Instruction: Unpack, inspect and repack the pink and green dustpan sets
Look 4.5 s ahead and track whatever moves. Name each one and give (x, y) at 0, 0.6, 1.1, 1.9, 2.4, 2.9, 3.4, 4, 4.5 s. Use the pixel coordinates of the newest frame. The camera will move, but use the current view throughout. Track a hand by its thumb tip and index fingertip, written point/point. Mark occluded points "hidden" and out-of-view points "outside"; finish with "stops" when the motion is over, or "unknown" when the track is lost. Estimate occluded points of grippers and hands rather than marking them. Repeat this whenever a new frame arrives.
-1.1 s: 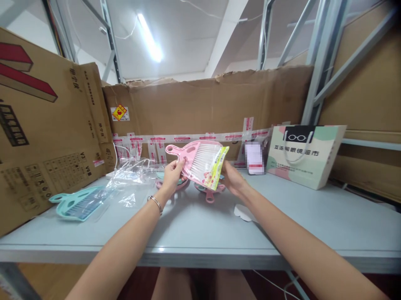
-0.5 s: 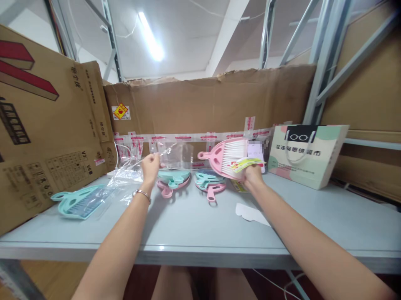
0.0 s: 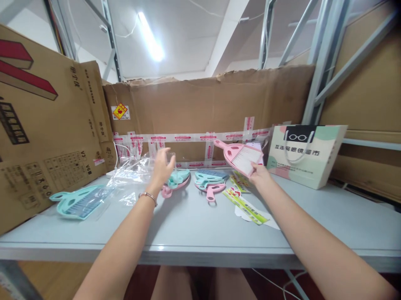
pink dustpan: (242, 157) (198, 162) (178, 165) (171, 150) (187, 212) (209, 198) (204, 200) (203, 197) (201, 194)
pink hand brush with white bristles: (240, 154) (206, 166) (211, 179) (216, 173) stops
left hand: (174, 157)/(171, 149) (198, 167)/(196, 156) (182, 168)/(178, 166) (152, 148)/(149, 153) (174, 151)/(164, 163) (200, 170)/(202, 167) (199, 170)/(202, 174) (200, 168)/(203, 170) (199, 166)/(202, 166)
right hand: (249, 157)/(247, 154) (203, 166)/(201, 160) (220, 183)/(208, 180) (220, 170)/(213, 167) (204, 170)/(196, 173) (208, 180)/(203, 179) (205, 186)/(201, 180) (208, 182)/(204, 182) (207, 176)/(208, 179)

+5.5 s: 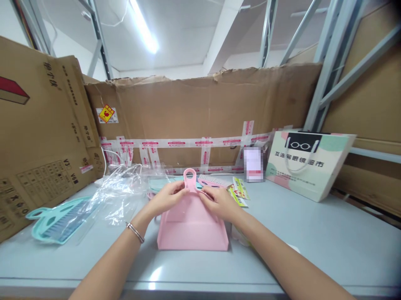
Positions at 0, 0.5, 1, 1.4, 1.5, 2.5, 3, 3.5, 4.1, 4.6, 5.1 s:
pink dustpan: (192, 222) (191, 224) (185, 221) (193, 224) (193, 224) (189, 222) (195, 221) (197, 222) (195, 223) (193, 230) (192, 233)
pink hand brush with white bristles: (211, 181) (211, 181) (211, 181) (209, 182) (207, 177) (258, 223) (195, 210) (195, 211) (193, 211) (190, 217) (189, 218)
left hand: (190, 189)/(192, 193) (192, 189)/(195, 192) (182, 191)/(187, 188) (186, 196)/(188, 194) (186, 196)/(186, 194) (185, 194)/(188, 191) (186, 191)/(191, 191) (190, 196)/(194, 194) (189, 193)/(188, 203) (188, 195)/(179, 210) (190, 194)/(183, 208)
right hand: (201, 193)/(206, 203) (199, 194)/(203, 204) (219, 178)/(217, 180) (210, 193)/(202, 190) (211, 184)/(209, 187) (281, 198)/(284, 197) (190, 180)/(195, 180) (191, 186)/(190, 189) (187, 188)/(192, 194) (190, 193)/(193, 200) (190, 195)/(194, 203)

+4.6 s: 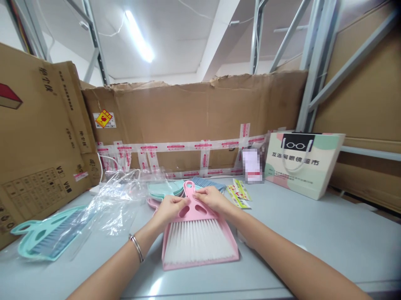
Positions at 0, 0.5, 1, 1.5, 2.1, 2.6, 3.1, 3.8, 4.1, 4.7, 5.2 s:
pink dustpan: (199, 235) (198, 238) (198, 240) (203, 222) (200, 198) hidden hidden (194, 179) (213, 180) (211, 184) (208, 187)
pink hand brush with white bristles: (195, 222) (194, 223) (194, 224) (201, 210) (200, 191) hidden hidden (190, 174) (210, 174) (208, 179) (204, 182)
green and yellow label card: (247, 230) (247, 230) (247, 230) (247, 230) (247, 230) (247, 222) (206, 195) (194, 182) (210, 182) (209, 184) (206, 187)
left hand: (192, 199)/(183, 215) (193, 197)/(186, 212) (193, 199)/(189, 213) (190, 215)/(192, 194) (185, 184)/(187, 189) unknown
right hand: (193, 196)/(197, 203) (193, 198)/(197, 207) (193, 199)/(202, 206) (200, 186)/(200, 191) (236, 217)/(245, 209) (239, 222)/(243, 213) (211, 190)/(205, 184) (204, 187)/(203, 186) (212, 185)/(214, 180) (213, 187)/(214, 181) (210, 188)/(210, 183)

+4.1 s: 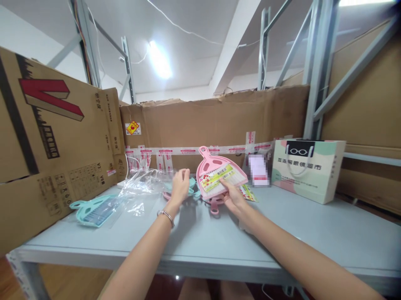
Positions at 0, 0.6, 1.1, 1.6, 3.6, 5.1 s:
pink dustpan: (219, 176) (218, 179) (215, 182) (204, 195) (210, 185) (206, 179)
pink hand brush with white bristles: (217, 171) (215, 175) (212, 177) (200, 190) (208, 181) (204, 177)
clear plastic bag: (152, 182) (152, 182) (154, 178) (184, 169) (210, 181) (207, 179)
green and yellow label card: (217, 177) (216, 179) (213, 182) (204, 194) (209, 184) (212, 181)
left hand: (193, 172)/(193, 173) (186, 180)/(172, 170) (186, 174)/(183, 169) (182, 177)/(187, 177) (201, 184)/(200, 184) unknown
right hand: (219, 180)/(220, 176) (220, 182)/(221, 178) (217, 182)/(218, 178) (209, 191)/(207, 186) (221, 183)/(220, 184) (223, 180)/(219, 180)

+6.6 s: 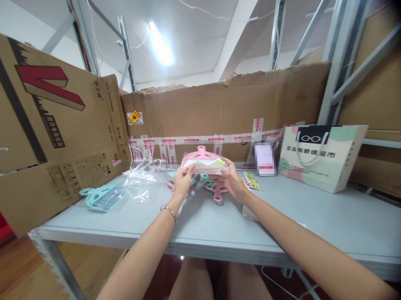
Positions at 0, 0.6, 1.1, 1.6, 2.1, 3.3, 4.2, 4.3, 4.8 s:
pink dustpan: (204, 163) (209, 163) (207, 164) (206, 164) (207, 162) (208, 160) (262, 180) (269, 183) (306, 197)
pink hand brush with white bristles: (203, 159) (208, 160) (206, 161) (204, 160) (205, 159) (207, 154) (258, 176) (265, 178) (299, 193)
clear plastic bag: (205, 165) (211, 165) (209, 167) (208, 165) (208, 163) (209, 162) (269, 185) (277, 187) (319, 203)
green and yellow label card: (213, 165) (214, 166) (211, 167) (204, 164) (206, 160) (206, 160) (258, 179) (265, 182) (303, 196)
mint green dustpan: (174, 174) (174, 174) (174, 174) (174, 174) (174, 174) (174, 174) (174, 174) (174, 174) (186, 171)
left hand: (194, 167)/(196, 166) (205, 173)/(196, 160) (203, 173)/(191, 161) (190, 168)/(188, 158) (196, 169)/(193, 167) (194, 170)/(190, 161) (166, 164)/(168, 160) (172, 166)/(174, 162) (185, 168)/(184, 169)
right hand: (220, 168)/(223, 160) (218, 171)/(229, 159) (217, 171)/(225, 159) (220, 170)/(225, 163) (221, 174)/(222, 161) (226, 171)/(231, 157) unknown

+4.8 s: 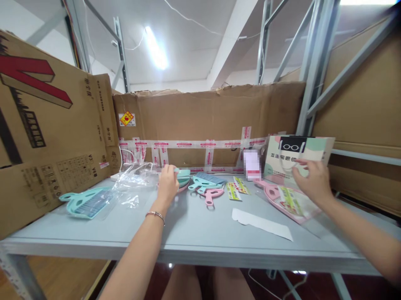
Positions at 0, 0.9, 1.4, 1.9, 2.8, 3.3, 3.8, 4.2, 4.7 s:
mint green dustpan: (180, 176) (200, 185) (177, 159) (185, 170) (205, 196) (206, 198) (199, 194) (200, 196) (203, 194)
mint green hand brush with gray bristles: (206, 182) (206, 182) (206, 182) (204, 183) (199, 187) (202, 192) (195, 189) (196, 192) (202, 190)
white paper card: (262, 224) (262, 224) (262, 224) (262, 224) (262, 224) (262, 224) (262, 224) (265, 230) (280, 249)
left hand: (178, 173)/(177, 173) (192, 170)/(191, 165) (165, 160)/(166, 157) unknown
right hand: (293, 169)/(292, 164) (208, 169)/(204, 172) (199, 191)/(189, 186) unknown

